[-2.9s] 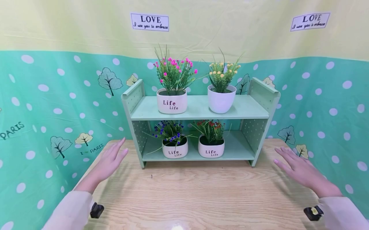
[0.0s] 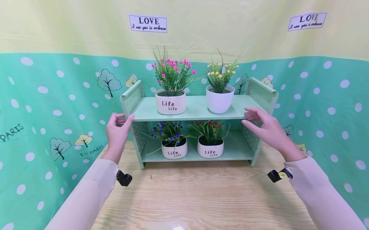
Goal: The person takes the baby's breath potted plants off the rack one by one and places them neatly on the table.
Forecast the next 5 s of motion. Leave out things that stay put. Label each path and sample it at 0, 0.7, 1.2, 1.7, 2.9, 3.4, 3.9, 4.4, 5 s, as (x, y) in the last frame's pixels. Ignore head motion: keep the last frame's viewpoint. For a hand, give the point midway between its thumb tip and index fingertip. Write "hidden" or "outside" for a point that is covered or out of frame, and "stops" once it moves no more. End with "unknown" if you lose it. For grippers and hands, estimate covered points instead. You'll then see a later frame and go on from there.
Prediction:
yellow flowers in round white pot: (220, 95) (220, 95) (220, 95) (220, 95) (224, 96) (234, 98) (245, 102) (259, 107) (282, 124)
right hand: (243, 115) (233, 98) (230, 91) (225, 89) (228, 90) (238, 92) (251, 98) (266, 104) (291, 123)

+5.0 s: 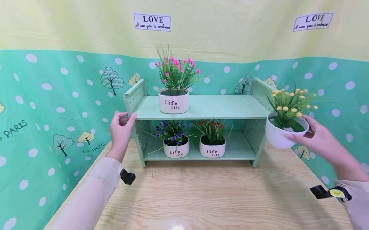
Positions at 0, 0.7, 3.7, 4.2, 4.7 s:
yellow flowers in round white pot: (286, 125) (303, 144) hidden hidden (306, 175)
right hand: (295, 125) (315, 142) unknown

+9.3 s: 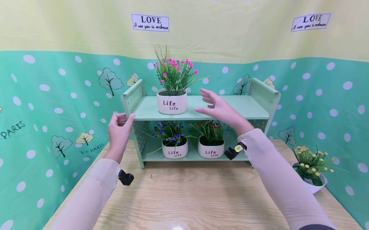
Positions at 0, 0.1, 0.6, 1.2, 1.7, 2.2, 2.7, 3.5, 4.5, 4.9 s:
pink flowers in white Life pot: (172, 95) (172, 95) (172, 95) (172, 95) (172, 95) (173, 96) (176, 96) (182, 95) (196, 95) (203, 97)
right hand: (196, 97) (194, 96) (185, 93) (179, 92) (178, 93) (176, 94) (180, 93) (185, 95) (203, 97) (209, 102)

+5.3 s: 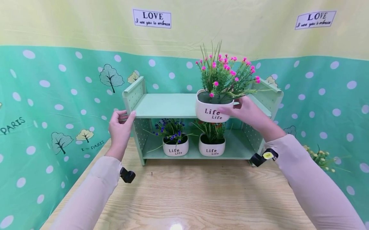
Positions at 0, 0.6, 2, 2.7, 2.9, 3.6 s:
pink flowers in white Life pot: (216, 99) (231, 104) (262, 124) (265, 139) (264, 146) (259, 162)
right hand: (218, 104) (235, 108) (271, 135) (276, 152) (278, 156) (273, 172)

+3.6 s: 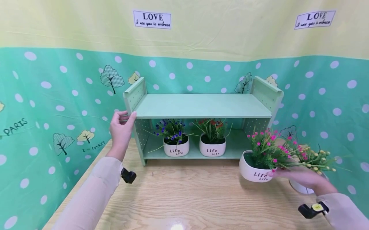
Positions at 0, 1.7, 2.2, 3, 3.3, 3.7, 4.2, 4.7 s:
pink flowers in white Life pot: (259, 162) (255, 173) stops
right hand: (273, 172) (266, 185) (271, 181) (282, 159) (280, 147) (283, 132) (281, 117) (276, 109)

